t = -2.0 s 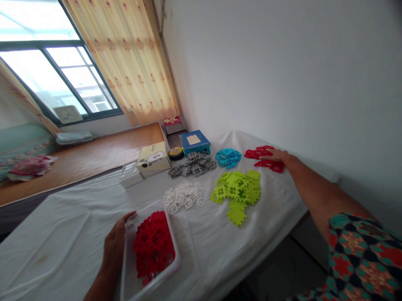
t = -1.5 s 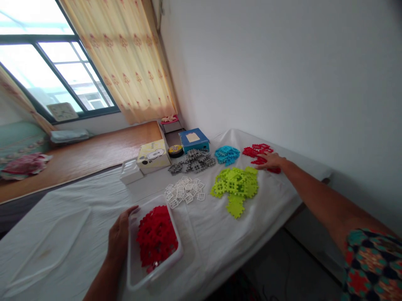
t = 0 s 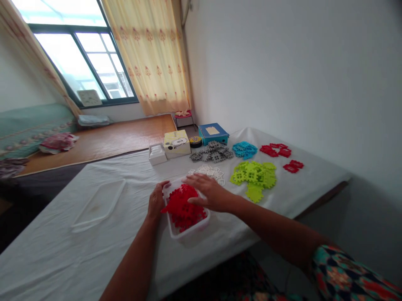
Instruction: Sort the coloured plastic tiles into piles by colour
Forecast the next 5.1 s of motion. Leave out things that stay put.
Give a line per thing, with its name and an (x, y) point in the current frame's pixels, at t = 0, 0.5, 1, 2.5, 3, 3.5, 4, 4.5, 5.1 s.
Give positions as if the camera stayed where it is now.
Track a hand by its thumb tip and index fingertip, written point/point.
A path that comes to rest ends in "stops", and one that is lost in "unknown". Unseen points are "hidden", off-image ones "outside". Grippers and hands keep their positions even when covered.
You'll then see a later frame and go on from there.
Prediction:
bunch of red plastic tiles: (272, 150) (272, 150) (272, 150) (267, 147) (269, 148) (272, 149) (280, 151) (187, 182) (176, 197)
left hand: (159, 185)/(168, 183) (162, 184)/(167, 182) (162, 185)/(168, 183) (161, 184)/(166, 185) (162, 184)/(166, 185) (162, 183)/(167, 183) (163, 184)/(168, 183) (161, 185)/(171, 184) (167, 189)/(174, 186)
right hand: (192, 202)/(184, 181) (282, 166)/(289, 160) (286, 167)/(288, 163) (263, 152)/(270, 142) unknown

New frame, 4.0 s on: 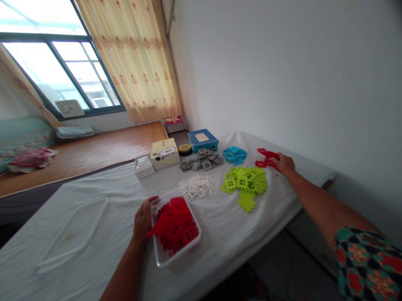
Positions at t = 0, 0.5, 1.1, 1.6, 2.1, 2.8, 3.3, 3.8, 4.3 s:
bunch of red plastic tiles: (269, 155) (177, 197) (165, 216) hidden hidden hidden hidden hidden hidden
bunch of red plastic tiles: (266, 164) (266, 164) (266, 164) (266, 164) (264, 158) (266, 163) (266, 163) (267, 163) (223, 160)
right hand: (272, 157)/(275, 155) (179, 204)/(183, 202) (163, 252)/(159, 239) (249, 165)/(251, 156) (254, 164)/(259, 154) (261, 160)/(262, 158) unknown

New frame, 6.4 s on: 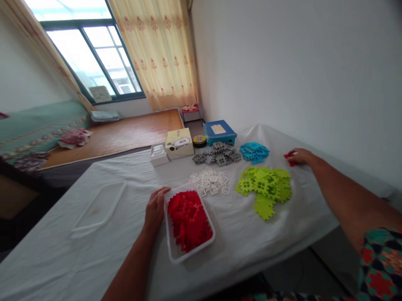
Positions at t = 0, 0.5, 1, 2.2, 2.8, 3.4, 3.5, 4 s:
red triangular tile: (292, 162) (283, 161) (268, 160) hidden hidden hidden hidden hidden
red square tile: (289, 156) (281, 156) (268, 158) hidden hidden hidden hidden hidden
clear plastic lid: (100, 207) (100, 207) (100, 207) (80, 215) (139, 205) (187, 223) (185, 220) (189, 204)
left hand: (161, 195)/(169, 191) (160, 196)/(168, 191) (159, 196)/(168, 191) (98, 220)/(99, 216) (109, 263)/(118, 250) (168, 262)/(159, 235) (167, 258)/(156, 231) (162, 241)/(162, 222)

